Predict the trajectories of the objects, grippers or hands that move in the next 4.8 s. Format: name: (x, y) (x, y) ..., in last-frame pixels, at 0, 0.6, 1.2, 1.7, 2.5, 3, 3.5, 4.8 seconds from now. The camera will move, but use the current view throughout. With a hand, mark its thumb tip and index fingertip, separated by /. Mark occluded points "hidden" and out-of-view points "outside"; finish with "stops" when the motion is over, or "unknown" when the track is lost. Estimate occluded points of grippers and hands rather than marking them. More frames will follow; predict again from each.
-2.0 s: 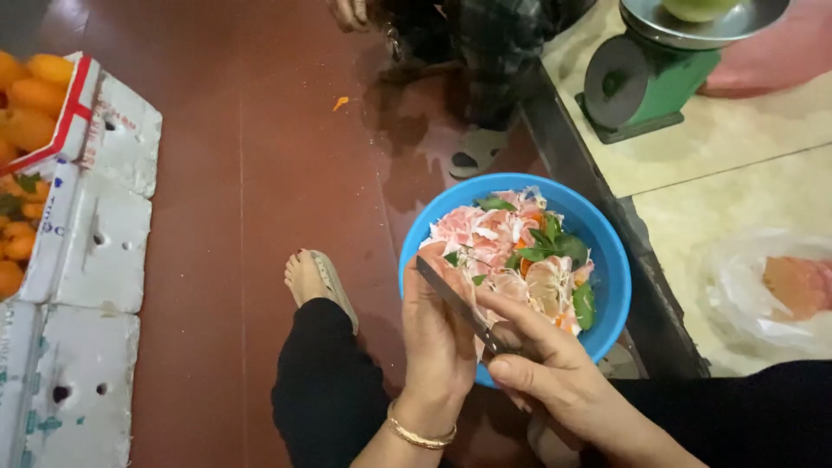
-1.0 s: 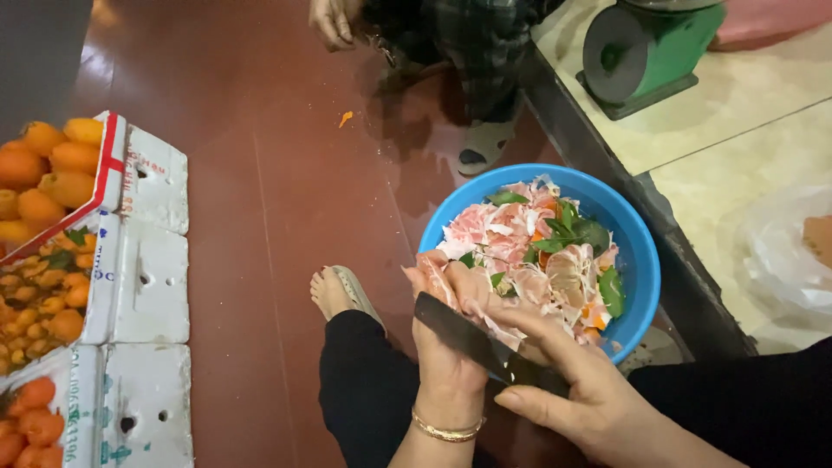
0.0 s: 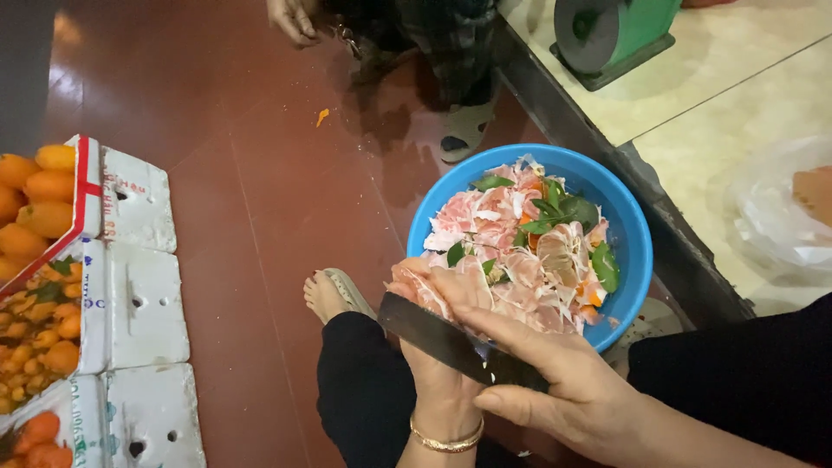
knife with wooden handle: (501, 367) (501, 370) (516, 373) (511, 373) (582, 359) (539, 393) (531, 401) (541, 396)
peeled pink-orange pomelo segment: (426, 296) (433, 305) (448, 305) (452, 310) (472, 338) (456, 321) (463, 338) (468, 333)
left hand: (410, 276)/(430, 272) (423, 279)/(451, 273) (428, 289)/(464, 298) (434, 304)/(475, 314) (443, 291)/(482, 307) (456, 298)/(462, 320) (460, 336)/(471, 327) (462, 333)/(470, 320)
right hand: (482, 400)/(457, 313) (490, 405)/(472, 323) (514, 408)/(482, 304) (510, 410)/(477, 331) (581, 383)/(536, 328) (539, 427)/(499, 321) (524, 444)/(486, 349) (535, 440)/(495, 336)

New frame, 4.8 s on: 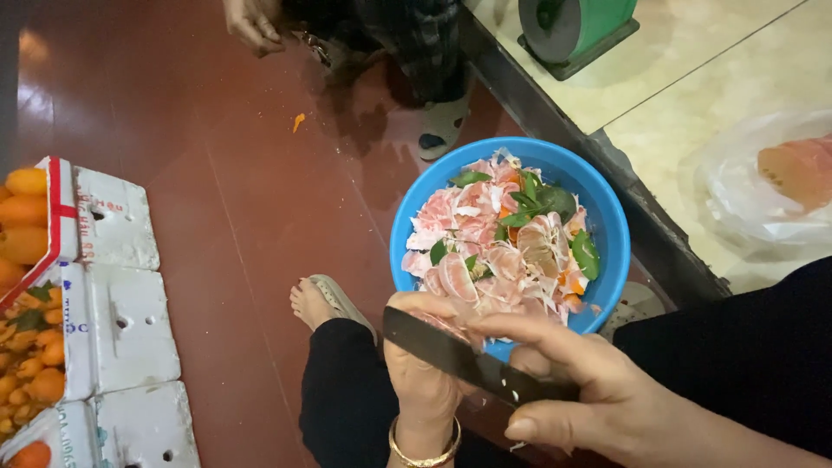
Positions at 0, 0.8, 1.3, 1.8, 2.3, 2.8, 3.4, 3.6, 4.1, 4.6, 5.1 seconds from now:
knife with wooden handle: (517, 386) (504, 384) (542, 372) (528, 376) (522, 381) (514, 372) (566, 289) (564, 287) (542, 316) (554, 328) (554, 328)
peeled pink-orange pomelo segment: (445, 329) (447, 336) (473, 363) (468, 357) (456, 334) (457, 330) (420, 348) (390, 344) (382, 326) (430, 309) (478, 300)
left hand: (437, 329)/(448, 316) (436, 345)/(458, 328) (450, 339)/(476, 325) (435, 332)/(455, 306) (451, 338)/(465, 320) (456, 331)/(466, 308) (388, 303)/(425, 333) (361, 292)/(394, 316) (351, 281)/(385, 287) (390, 269)/(424, 278) (410, 275)/(458, 261)
right hand: (513, 430)/(471, 330) (499, 428)/(478, 344) (547, 392)/(494, 340) (521, 412)/(482, 319) (514, 421)/(468, 332) (516, 415)/(484, 343) (538, 287)/(538, 257) (542, 283)/(538, 259) (522, 315)/(527, 285) (533, 283)/(539, 270) (483, 281)/(473, 260)

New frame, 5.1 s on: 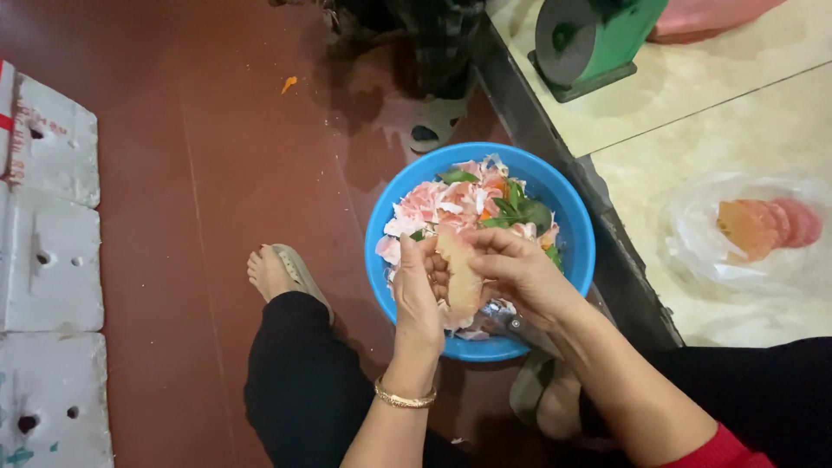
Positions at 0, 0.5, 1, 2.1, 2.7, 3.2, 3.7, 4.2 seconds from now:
peeled pink-orange pomelo segment: (459, 277) (513, 252) (815, 181) (738, 227) stops
pomelo segment with white membrane: hidden hidden (477, 262) (477, 262) (477, 262) (473, 261) (478, 250) (500, 246)
left hand: (402, 237)/(447, 236) (423, 238)/(464, 235) (450, 246)/(475, 253) (572, 395)/(564, 372) (588, 390)/(574, 376) (577, 385)/(567, 383) (573, 382)/(568, 366) (486, 286)/(489, 282)
right hand: (469, 259)/(461, 239) (530, 249)/(523, 230) outside (827, 205)/(827, 193) (642, 259)/(636, 248) (472, 252)/(475, 249) (487, 251)/(497, 246) (523, 255)/(533, 252)

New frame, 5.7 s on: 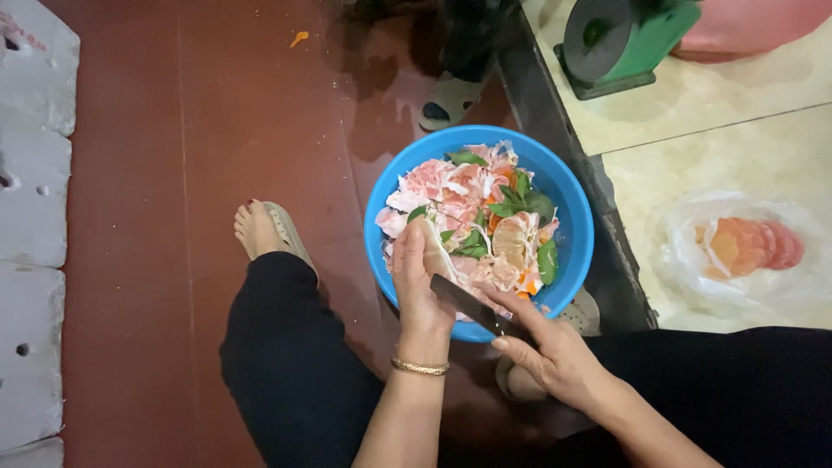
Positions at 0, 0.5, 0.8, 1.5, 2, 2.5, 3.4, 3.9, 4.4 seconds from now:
knife with wooden handle: (502, 326) (498, 323) (487, 307) (498, 320) (499, 305) (511, 304) (502, 296) (511, 287) (508, 295)
pomelo segment with white membrane: (437, 256) (446, 255) (462, 258) (454, 259) (465, 269) (473, 267) (470, 277) (485, 291) (475, 288)
left hand: (417, 223)/(429, 265) (429, 225)/(437, 232) (446, 232)/(450, 245) (439, 234)/(442, 223) (455, 237)/(460, 260) (462, 231)/(465, 263) (464, 241)/(464, 287) (482, 250)/(483, 273) (473, 242)/(462, 287)
right hand: (498, 340)/(488, 290) (491, 338)/(491, 285) (484, 321)/(481, 272) (496, 337)/(490, 283) (493, 324)/(494, 268) (507, 325)/(512, 262) (497, 315)/(500, 248) (512, 311)/(515, 247) (505, 313)/(505, 248)

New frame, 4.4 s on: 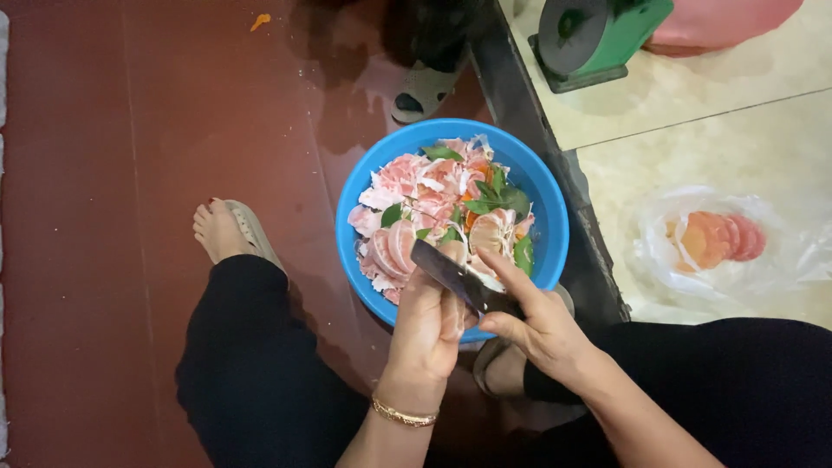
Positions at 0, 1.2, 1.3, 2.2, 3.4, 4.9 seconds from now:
knife with wooden handle: (487, 302) (490, 283) (497, 275) (538, 303) (514, 307) (506, 327)
pomelo segment with white membrane: (454, 296) (466, 312) (465, 312) (459, 307) (471, 287) (472, 315)
left hand: (450, 249)/(440, 297) (461, 267)/(458, 245) (462, 266)/(462, 251) (448, 262)/(460, 251) (468, 264)/(472, 236) (454, 270)/(459, 270)
right hand: (486, 323)/(483, 252) (497, 308)/(484, 264) (508, 297)/(490, 258) (546, 299)/(506, 255) (524, 303)/(491, 270) (507, 321)/(474, 266)

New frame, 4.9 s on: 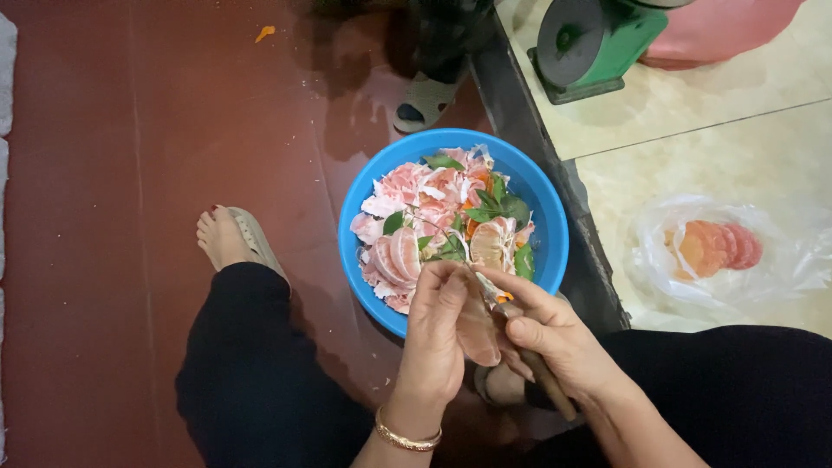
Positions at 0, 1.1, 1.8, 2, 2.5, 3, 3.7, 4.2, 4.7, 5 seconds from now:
knife with wooden handle: (510, 331) (508, 318) (517, 317) (514, 313) (531, 297) (509, 291) (469, 300) stops
pomelo segment with white membrane: (476, 320) (473, 324) (472, 312) (473, 315) (478, 299) (455, 299) (407, 283) (415, 284) (414, 275) (418, 270)
left hand: (458, 275)/(463, 275) (454, 272)/(464, 276) (469, 275)/(479, 262) (468, 277)/(478, 272) (480, 278)/(493, 270) (436, 266)/(450, 251) (359, 264)/(386, 227) (378, 266)/(396, 228) (426, 262)/(402, 232) (422, 262)/(399, 232)
right hand: (511, 326)/(477, 272) (517, 311)/(481, 280) (521, 293)/(473, 276) (521, 298)/(480, 269) (536, 279)/(504, 285) (506, 260)/(504, 292) (459, 302)/(470, 282) (431, 297)/(428, 285) (433, 311)/(433, 304) (433, 308)/(429, 303)

